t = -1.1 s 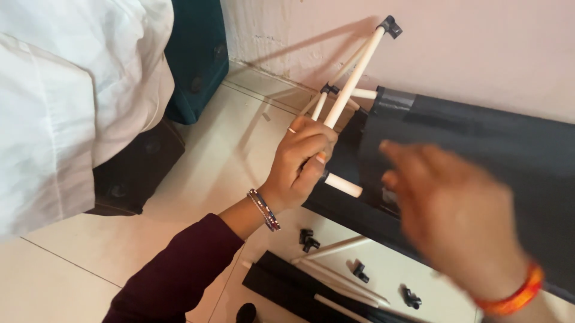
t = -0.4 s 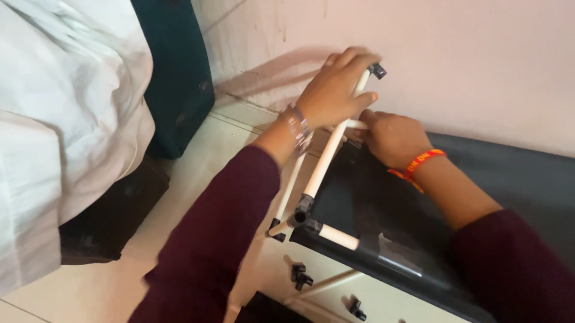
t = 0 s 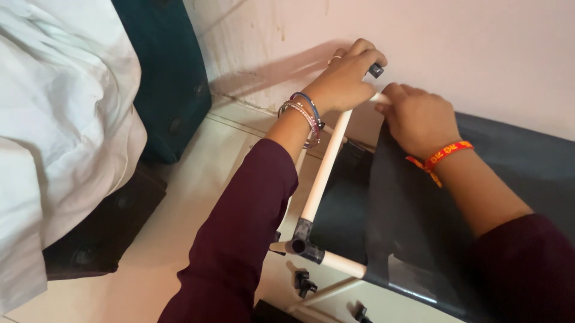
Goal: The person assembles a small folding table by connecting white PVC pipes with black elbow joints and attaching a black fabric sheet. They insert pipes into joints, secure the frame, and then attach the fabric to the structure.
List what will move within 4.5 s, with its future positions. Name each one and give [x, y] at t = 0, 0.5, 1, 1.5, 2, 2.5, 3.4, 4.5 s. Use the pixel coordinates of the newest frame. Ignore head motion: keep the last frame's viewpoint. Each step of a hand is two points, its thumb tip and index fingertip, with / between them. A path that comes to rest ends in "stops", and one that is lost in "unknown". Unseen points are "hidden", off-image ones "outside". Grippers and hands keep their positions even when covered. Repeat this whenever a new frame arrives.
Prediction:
white pipe frame with black joints: [332, 153] [325, 158] [329, 162] [338, 160] [342, 158] [339, 160] [330, 142] [332, 140]
black fabric shelf with pipes: [454, 224] [451, 221] [446, 219] [447, 214] [449, 209] [446, 209] [484, 196] [484, 196]
left hand: [365, 89]/[379, 67] [359, 75]/[367, 63] [359, 76]/[364, 62] [366, 78]/[364, 61] [369, 77]/[368, 57] [369, 75]/[371, 55] [273, 166]/[290, 161] [293, 258]/[284, 218]
right hand: [380, 106]/[390, 100] [383, 91]/[396, 90] [383, 89]/[398, 92] [392, 86]/[410, 87] [390, 83]/[408, 84] [394, 84]/[407, 82] outside [338, 266]/[332, 251]

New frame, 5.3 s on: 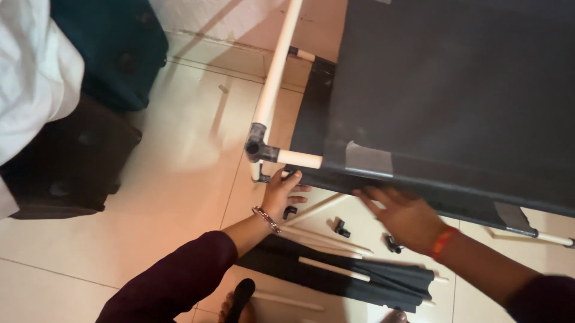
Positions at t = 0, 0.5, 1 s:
white pipe frame with black joints: [279, 63] [262, 68] [262, 68]
black fabric shelf with pipes: [314, 121] [416, 203] [410, 201]
left hand: [299, 172]/[297, 169] [294, 178]/[291, 172] [285, 166]/[289, 161]
right hand: [392, 227]/[362, 191] [498, 228]/[514, 215] [482, 231]/[494, 216]

